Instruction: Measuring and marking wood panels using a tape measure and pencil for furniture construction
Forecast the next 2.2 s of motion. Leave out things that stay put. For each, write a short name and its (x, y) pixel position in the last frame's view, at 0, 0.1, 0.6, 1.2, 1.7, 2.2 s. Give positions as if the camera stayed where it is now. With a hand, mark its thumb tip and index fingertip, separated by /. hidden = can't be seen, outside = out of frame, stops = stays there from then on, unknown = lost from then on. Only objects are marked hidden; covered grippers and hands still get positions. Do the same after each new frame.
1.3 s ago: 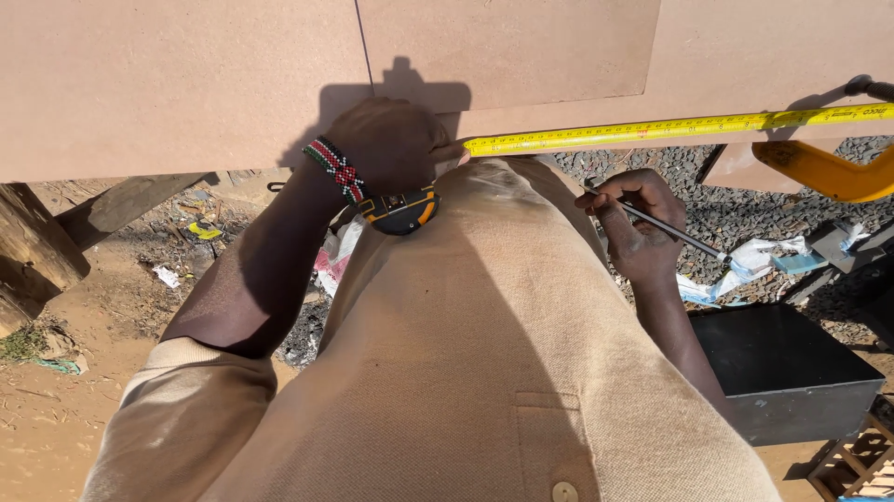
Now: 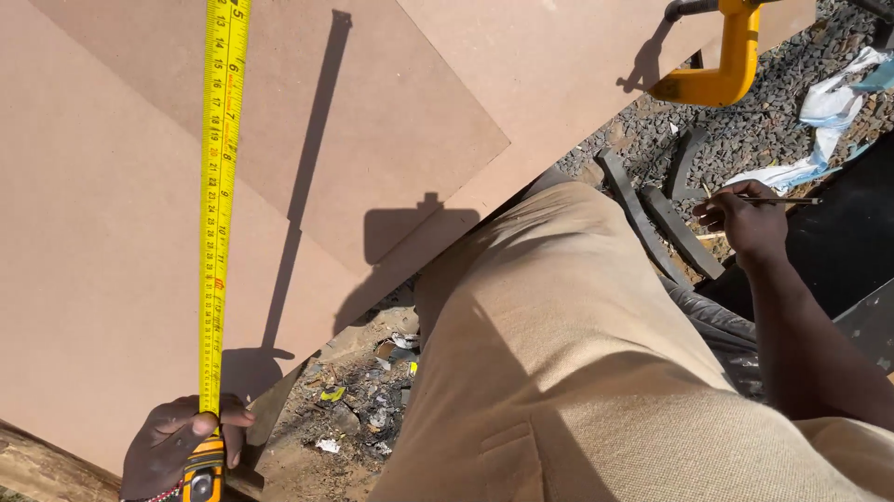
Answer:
yellow tape measure: (204, 471) (229, 400) outside outside outside hidden
black pencil: (765, 199) (786, 161) outside outside outside hidden
left hand: (209, 412)/(250, 412) (229, 341)/(271, 351) outside outside outside unknown
right hand: (714, 190)/(714, 192) (737, 154)/(738, 156) outside outside outside unknown

